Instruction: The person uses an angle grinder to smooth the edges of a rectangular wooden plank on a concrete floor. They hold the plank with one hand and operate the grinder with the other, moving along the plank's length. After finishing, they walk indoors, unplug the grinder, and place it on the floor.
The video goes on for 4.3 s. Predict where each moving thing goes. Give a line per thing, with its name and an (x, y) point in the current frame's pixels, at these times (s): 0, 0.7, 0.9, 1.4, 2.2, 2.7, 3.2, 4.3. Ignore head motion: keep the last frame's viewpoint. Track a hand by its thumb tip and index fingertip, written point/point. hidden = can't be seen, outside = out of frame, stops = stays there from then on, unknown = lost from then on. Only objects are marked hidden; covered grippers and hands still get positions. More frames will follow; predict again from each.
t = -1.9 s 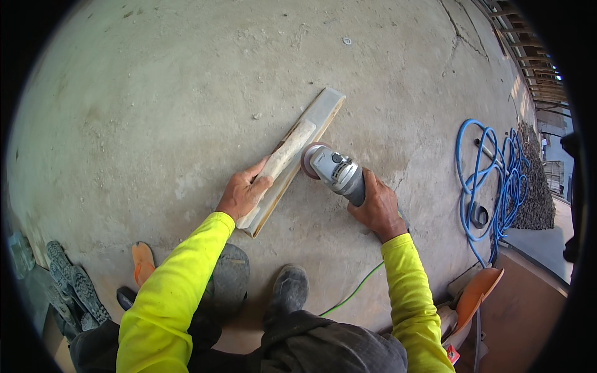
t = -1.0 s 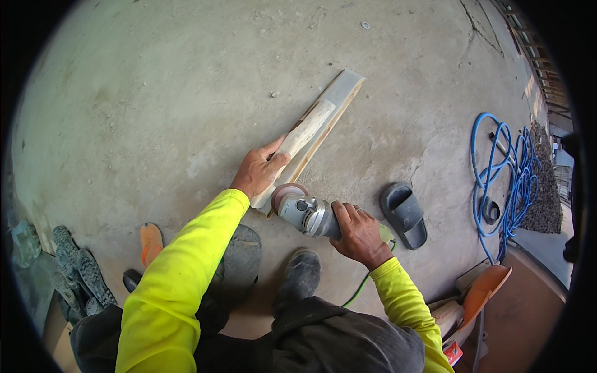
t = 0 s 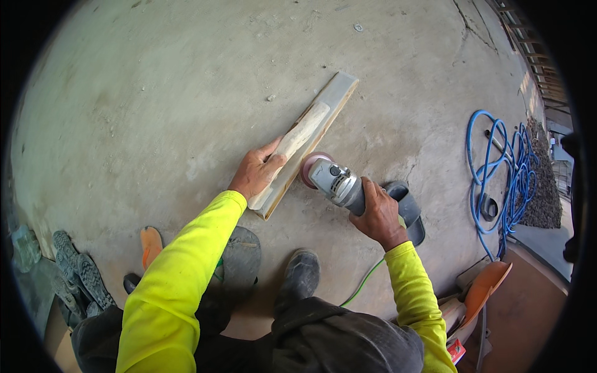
wooden plank float with handle: (302, 144) (303, 142) (304, 142) (285, 144) (264, 140) (262, 141) (241, 120) (262, 142)
angle grinder with green cord: (347, 189) (365, 154) (375, 139) (400, 126) (361, 136) (370, 174) (377, 212) (364, 228)
left hand: (284, 156)/(276, 138) (287, 157)/(275, 142) (286, 158)/(274, 143) (260, 171)/(257, 142) (232, 172)/(237, 143) (231, 176)/(238, 146) (200, 119)/(215, 106) (254, 157)/(247, 139)
right hand: (355, 211)/(361, 179) (372, 181)/(381, 149) (379, 168)/(390, 138) (395, 152)/(410, 132) (353, 162)/(371, 145) (357, 196)/(376, 179) (363, 233)/(380, 216) (352, 256)/(371, 227)

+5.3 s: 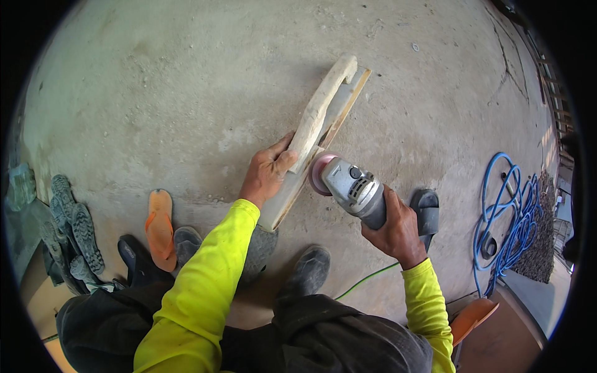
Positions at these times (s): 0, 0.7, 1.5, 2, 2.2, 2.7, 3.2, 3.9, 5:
angle grinder with green cord: (361, 195) (364, 181) (374, 148) (379, 140) (387, 123) (391, 122) (389, 120) (394, 114) (384, 127)
left hand: (298, 151)/(290, 133) (293, 156)/(283, 136) (289, 151)/(278, 133) (284, 151)/(273, 132) unknown
right hand: (369, 221)/(380, 185) (376, 202)/(385, 165) (379, 178)/(388, 141) (387, 164)/(395, 130) (389, 156)/(399, 124) (396, 150)/(405, 122) (394, 144)/(403, 116) (394, 143)/(404, 118) (386, 156)/(395, 126)

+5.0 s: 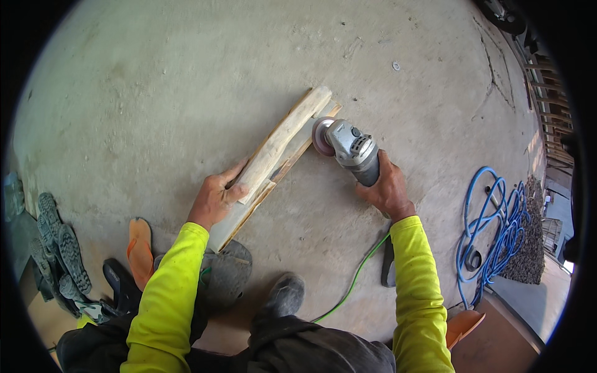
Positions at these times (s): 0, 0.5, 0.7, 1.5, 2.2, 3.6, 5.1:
wooden plank float with handle: (271, 167) (275, 165) (273, 166) (268, 171) (270, 172) (276, 182) (277, 177)
angle grinder with green cord: (358, 154) (371, 137) (365, 141) (325, 198) (331, 195) (335, 190) (335, 187)
left hand: (250, 188)/(241, 160) (248, 187)/(240, 161) (249, 187)/(240, 162) (251, 185)/(244, 160) (253, 187)/(244, 160) (267, 193)/(251, 160) (262, 192)/(248, 161)
right hand: (360, 184)/(370, 153) (369, 169)/(382, 141) (365, 170)/(378, 144) (338, 218)/(344, 182) (342, 218)/(350, 182) (345, 221)/(355, 186) (348, 210)/(356, 175)

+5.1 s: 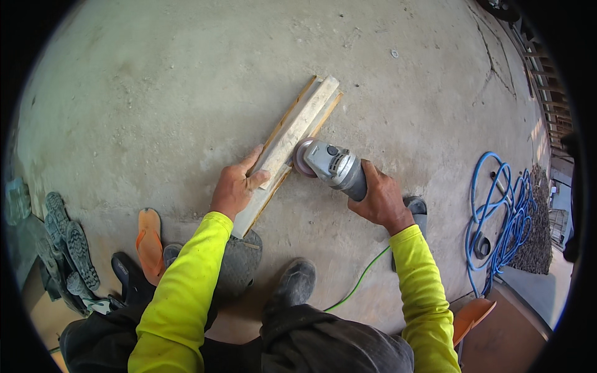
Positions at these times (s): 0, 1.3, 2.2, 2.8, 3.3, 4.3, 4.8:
wooden plank float with handle: (286, 154) (285, 155) (287, 144) (285, 142) (287, 135) hidden hidden
angle grinder with green cord: (342, 170) (314, 221) (366, 257) (406, 249) (404, 261) outside hidden
left hand: (271, 173)/(257, 147) (273, 173)/(260, 147) (279, 182)/(272, 173) (358, 271)/(355, 281) (302, 170)/(313, 149) unknown
right hand: (356, 192)/(362, 158) (331, 243)/(326, 206) (350, 277)/(359, 257) (397, 256)/(398, 242) (389, 275)/(390, 258) outside unknown

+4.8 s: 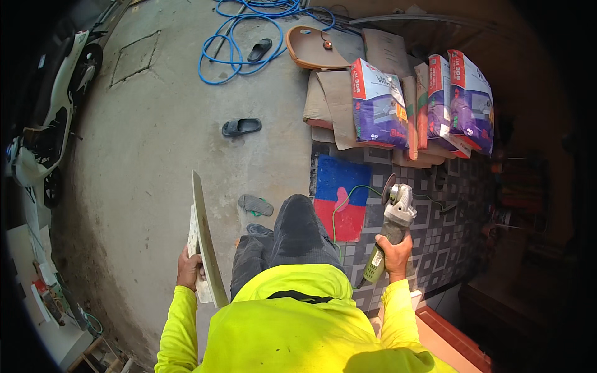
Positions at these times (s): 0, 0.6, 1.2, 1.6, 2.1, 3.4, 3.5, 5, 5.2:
wooden plank float with handle: (205, 242) (232, 226) (341, 135) (416, 156) (465, 208) (508, 240) (508, 241) (497, 246) (495, 249)
angle grinder with green cord: (395, 227) (474, 310) (404, 313) (358, 298) (421, 308) (472, 298) (473, 297) (493, 276) (493, 276)
left hand: (198, 256)/(200, 242) (224, 243)/(218, 239) (330, 139)/(323, 130) (414, 156)/(409, 145) (466, 203)/(465, 198) (511, 240)/(508, 239) (512, 240)/(508, 240) (499, 250)/(498, 250) (498, 253)/(496, 252)
right hand: (381, 236)/(393, 223) (468, 305)/(475, 304) (399, 308)/(401, 318) (365, 283)/(359, 294) (422, 300)/(415, 310) (473, 293)/(470, 297) (475, 293)/(471, 297) (494, 269)/(489, 274) (493, 269)/(489, 273)

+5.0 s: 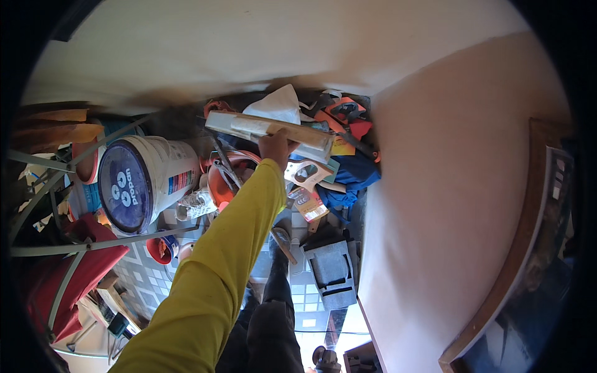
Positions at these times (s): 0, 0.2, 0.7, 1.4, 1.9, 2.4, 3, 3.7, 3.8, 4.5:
wooden plank float with handle: (269, 135) (287, 122) (292, 111) stops
angle grinder with green cord: (325, 360) (329, 359) (337, 358) (328, 355) (328, 354) (321, 364) (326, 355) (328, 368) (327, 368) (327, 360)
orange bucket holding hammer and hand tools: (188, 253) (188, 253) (188, 253) (188, 253) (210, 269) (243, 278) (315, 243) (356, 151) (353, 147) (341, 144)
left hand: (285, 127)/(285, 127) (305, 114)/(304, 115) (294, 220)/(297, 215) (193, 284)/(196, 288) (201, 294)/(200, 291) (229, 307)/(228, 300) (317, 279)/(318, 261) (384, 147)/(379, 151) (378, 141)/(372, 146) (341, 164)/(345, 148)
right hand: (306, 347)/(325, 340) (308, 343)/(326, 336) (320, 361)/(338, 350) (313, 368)/(333, 357) (313, 371)/(332, 360) outside/(323, 370) (308, 369)/(326, 364) (313, 372)/(336, 360) outside/(335, 364) outside/(327, 368)

